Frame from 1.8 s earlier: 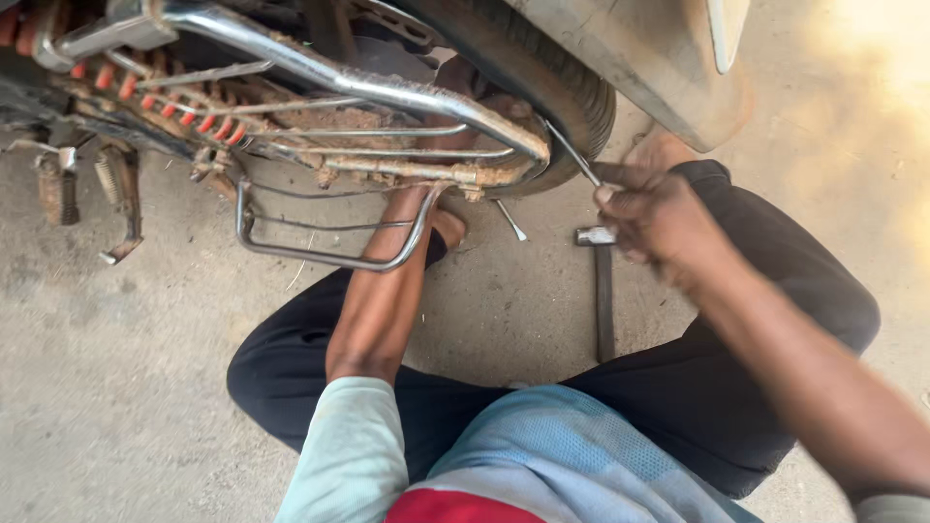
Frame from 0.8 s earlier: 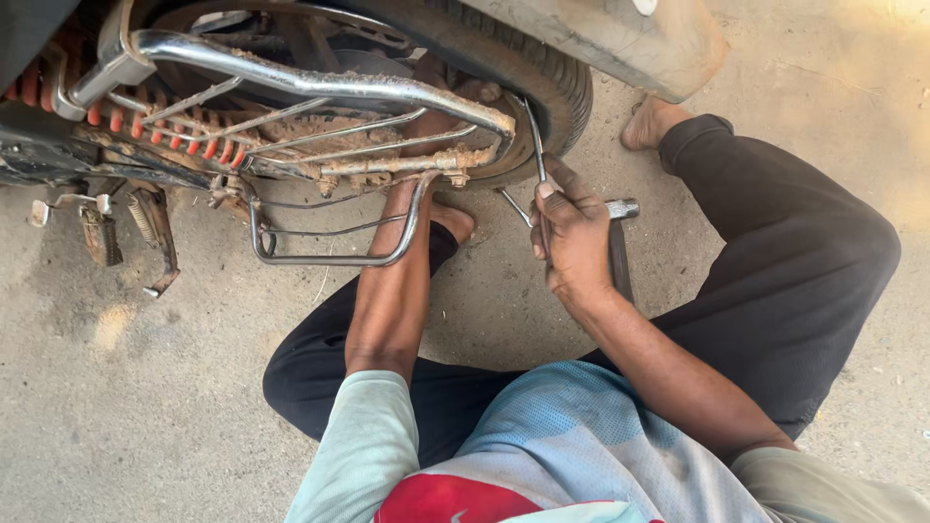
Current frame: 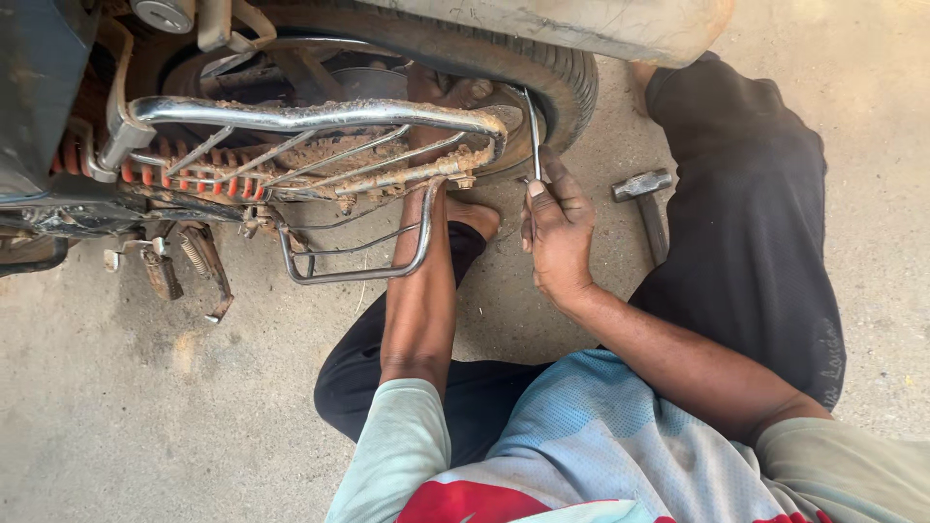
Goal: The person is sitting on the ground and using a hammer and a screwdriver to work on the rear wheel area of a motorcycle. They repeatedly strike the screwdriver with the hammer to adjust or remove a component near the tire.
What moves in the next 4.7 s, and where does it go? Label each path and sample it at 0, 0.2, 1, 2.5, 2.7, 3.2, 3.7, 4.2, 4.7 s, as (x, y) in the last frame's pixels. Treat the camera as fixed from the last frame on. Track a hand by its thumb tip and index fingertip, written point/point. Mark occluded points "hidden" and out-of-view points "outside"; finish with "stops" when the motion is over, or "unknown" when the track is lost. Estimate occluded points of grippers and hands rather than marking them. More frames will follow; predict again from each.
flat screwdriver with dark red-brown handle: (538, 180) (538, 177) (600, 127) (519, 175) (506, 158) (533, 161) (527, 155) hidden hidden
left hand: (489, 84)/(475, 65) (494, 81)/(479, 60) (485, 79)/(469, 66) (486, 86)/(474, 71) (481, 88)/(470, 75) (479, 95)/(468, 81) (448, 88)/(429, 70) (478, 109)/(462, 83) (512, 200)/(485, 178)
right hand: (536, 186)/(544, 149) (535, 186)/(545, 146) (600, 129)/(586, 116) (500, 173)/(499, 170) (480, 172)/(479, 163) (495, 174)/(519, 144) (505, 179)/(518, 143) (484, 179)/(485, 157) (496, 163)/(503, 134)

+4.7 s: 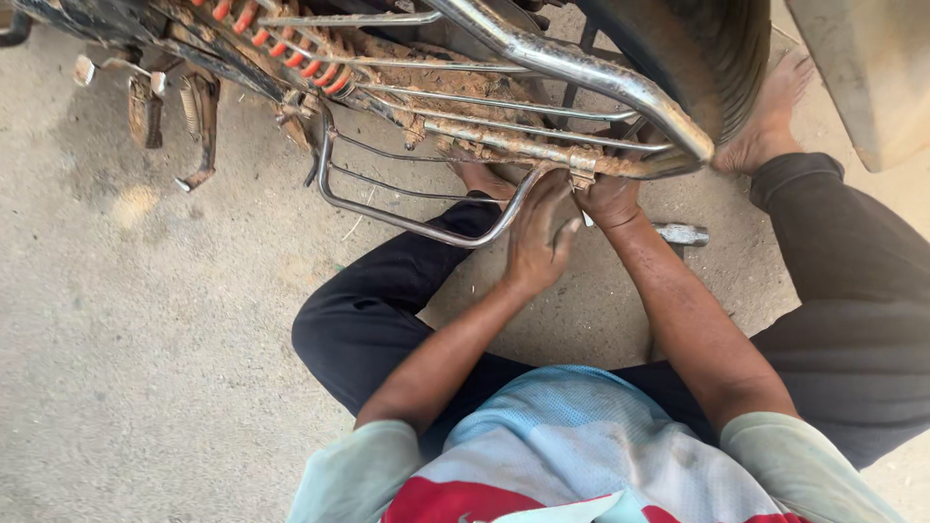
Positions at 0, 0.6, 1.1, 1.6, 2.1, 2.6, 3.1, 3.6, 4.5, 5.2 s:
steel hammer with dark handle: (677, 253) (677, 253) (677, 253) (677, 253) (677, 253) (677, 253) (677, 253) (677, 253) (785, 286) (779, 300)
flat screwdriver with dark red-brown handle: hidden hidden hidden hidden (585, 228) (693, 242) (709, 204) (714, 215) (744, 183) (740, 202)
left hand: (572, 207)/(554, 174) (563, 166)/(562, 158) (557, 167)/(551, 148) (536, 170)/(529, 154) (526, 161)/(517, 143) (626, 242)/(631, 205) (705, 300)/(774, 266) (727, 264)/(749, 251) (781, 231)/(754, 208) (785, 264)/(757, 222)
right hand: (566, 162)/(588, 136) (602, 177)/(604, 169) (553, 185)/(582, 159) (524, 192)/(538, 185) (562, 240)/(555, 235) (683, 250)/(666, 252) (704, 221)/(695, 222) (682, 231)/(670, 234) (778, 268)/(780, 265) (772, 308)/(764, 300)

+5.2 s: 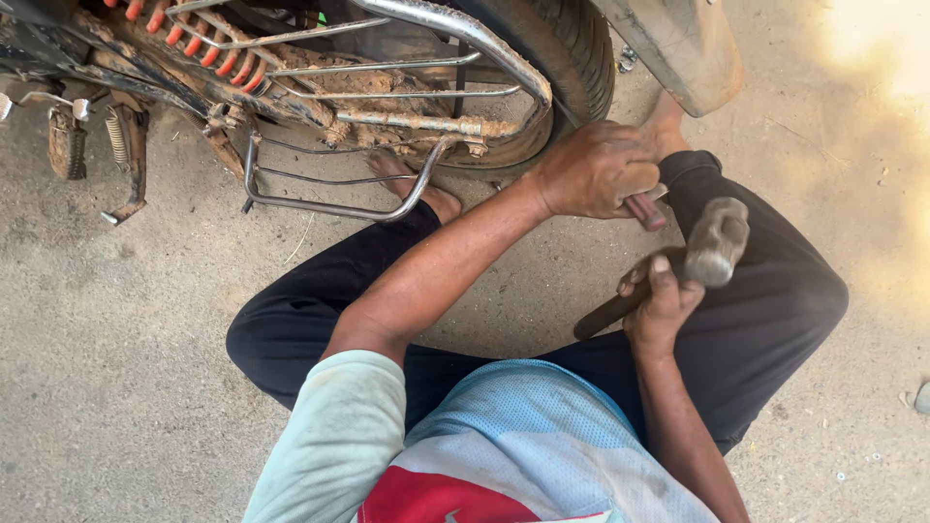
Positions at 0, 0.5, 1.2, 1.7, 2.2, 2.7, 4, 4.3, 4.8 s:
steel hammer with dark handle: (677, 266) (727, 304) (718, 265) (698, 238) (611, 245) (594, 239) stops
flat screwdriver with dark red-brown handle: (613, 171) (623, 162) (632, 156) (681, 159) hidden hidden (626, 197) (621, 160) (618, 177)
left hand: (658, 220)/(630, 187) (674, 188)/(636, 171) (687, 170)/(651, 156) (687, 166)/(685, 152) unknown
right hand: (661, 265)/(657, 262) (685, 258)/(684, 257) (694, 242)/(697, 234) (639, 221)/(634, 219) (562, 162)/(562, 158) (580, 158)/(579, 142) (632, 196)/(623, 174) (631, 158)/(628, 128) (644, 174)/(651, 165)

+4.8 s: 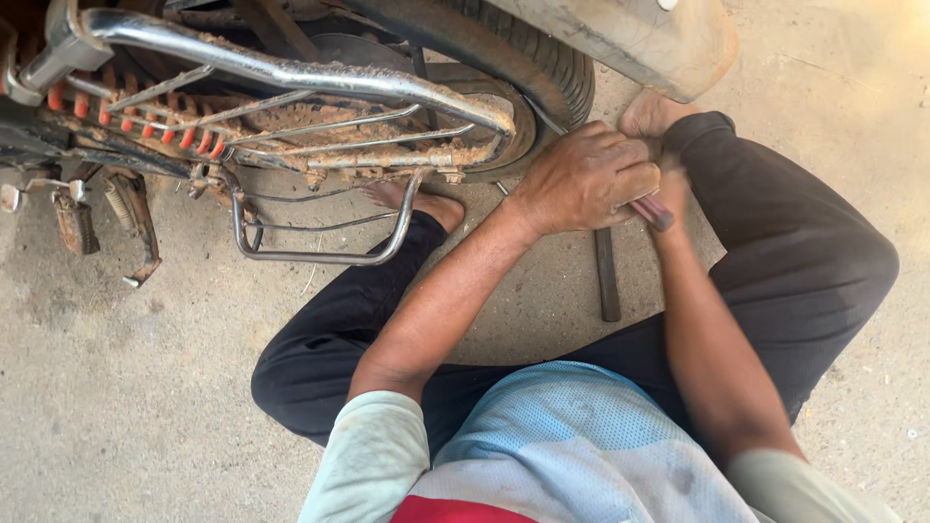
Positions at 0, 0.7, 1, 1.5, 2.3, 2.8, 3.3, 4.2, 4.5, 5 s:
steel hammer with dark handle: (604, 250) (719, 238) (720, 233) (770, 261) (658, 216) (605, 255) stops
flat screwdriver with dark red-brown handle: (610, 174) (621, 133) (612, 134) (615, 137) (611, 138) (621, 120) (618, 149) (594, 186) (599, 204) (536, 291)
flat screwdriver with translucent red handle: (501, 187) (501, 187) (501, 187) (501, 187) (501, 187) (501, 187) (501, 187) (501, 187) (501, 187) (482, 232)
left hand: (643, 208)/(648, 182) (657, 144)/(646, 132) (644, 147)/(654, 128) (645, 151)/(652, 119) (666, 142)/(669, 121) (503, 145)/(482, 135) (475, 121)/(458, 106) (519, 173)/(480, 128) (527, 221)/(519, 195) (490, 215)/(482, 219)
right hand: (641, 163)/(648, 150) (697, 215)/(674, 221) (696, 229)/(695, 226) (728, 231)/(707, 235) (640, 216)/(639, 217) (667, 132)/(642, 129) (628, 171)/(611, 147) (602, 177)/(593, 190) (597, 202)/(599, 214) (551, 267)/(568, 262)

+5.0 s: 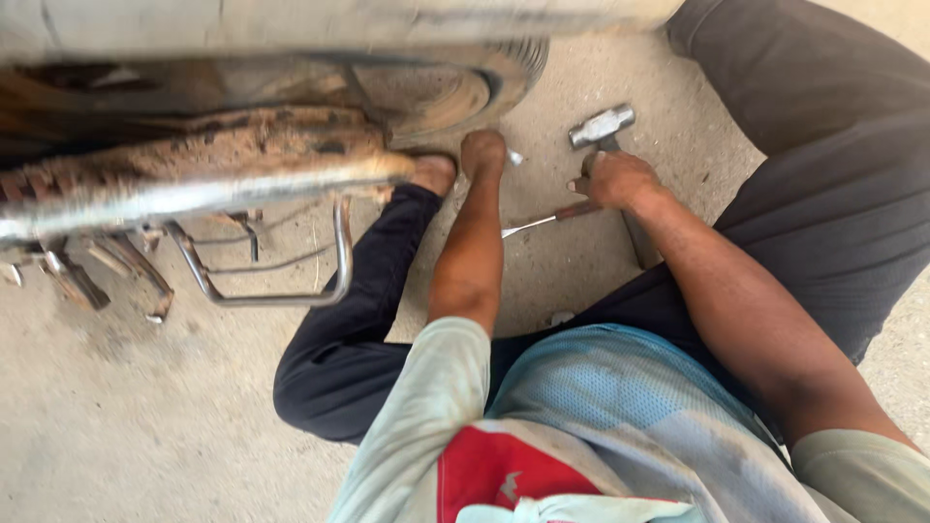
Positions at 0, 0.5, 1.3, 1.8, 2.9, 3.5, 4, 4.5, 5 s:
steel hammer with dark handle: (620, 177) (620, 177) (620, 177) (622, 185) (715, 212) (828, 206) (638, 135) (578, 169) (578, 169)
flat screwdriver with dark red-brown handle: (557, 215) (559, 191) stops
flat screwdriver with translucent red handle: (494, 148) (626, 173) (586, 155) (604, 117) (619, 87) (617, 51) (599, 58) (589, 42) (570, 54)
left hand: (498, 127)/(491, 133) (586, 132)/(603, 99) (615, 147)/(618, 118) (661, 82)/(642, 73) (668, 25)/(651, 26) (678, 42)/(633, 38) (568, 135)/(548, 80) (421, 39)/(388, 20) (414, 5)/outside
right hand: (571, 182)/(594, 170) (645, 147)/(646, 120) (604, 120)/(611, 112) (614, 120)/(619, 128) (842, 125)/(813, 131) (821, 149)/(822, 119) (641, 91)/(650, 88) (610, 71)/(594, 19) (568, 90)/(561, 57)

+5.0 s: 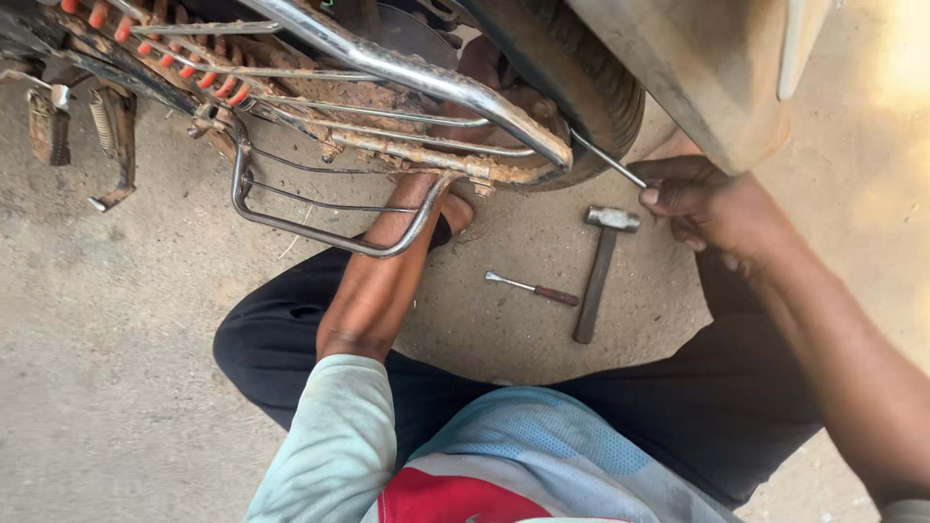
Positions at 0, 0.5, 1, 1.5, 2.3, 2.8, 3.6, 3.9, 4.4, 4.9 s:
steel hammer with dark handle: (602, 259) (602, 259) (602, 259) (602, 259) (614, 249) (800, 346) (792, 365) (803, 373) (726, 325) (598, 266)
flat screwdriver with translucent red handle: (651, 190) (552, 238) (620, 248) (648, 213) (679, 200) (676, 200) (659, 200) stops
left hand: (545, 111)/(523, 84) (544, 127)/(521, 98) (522, 170)/(494, 146) (681, 239)/(694, 216) (701, 199)/(701, 194) (692, 193)/(691, 189) (673, 200)/(676, 194) (675, 198)/(672, 194) (674, 196)/(677, 190) (665, 205)/(677, 195)
right hand: (645, 212)/(637, 190) (532, 241)/(535, 226) (621, 256)/(610, 233) (829, 223)/(748, 172) (620, 233)/(616, 238) (803, 343)/(778, 323) (821, 349)/(785, 343) (814, 345)/(778, 350) (738, 327)/(721, 323) (609, 238)/(608, 240)

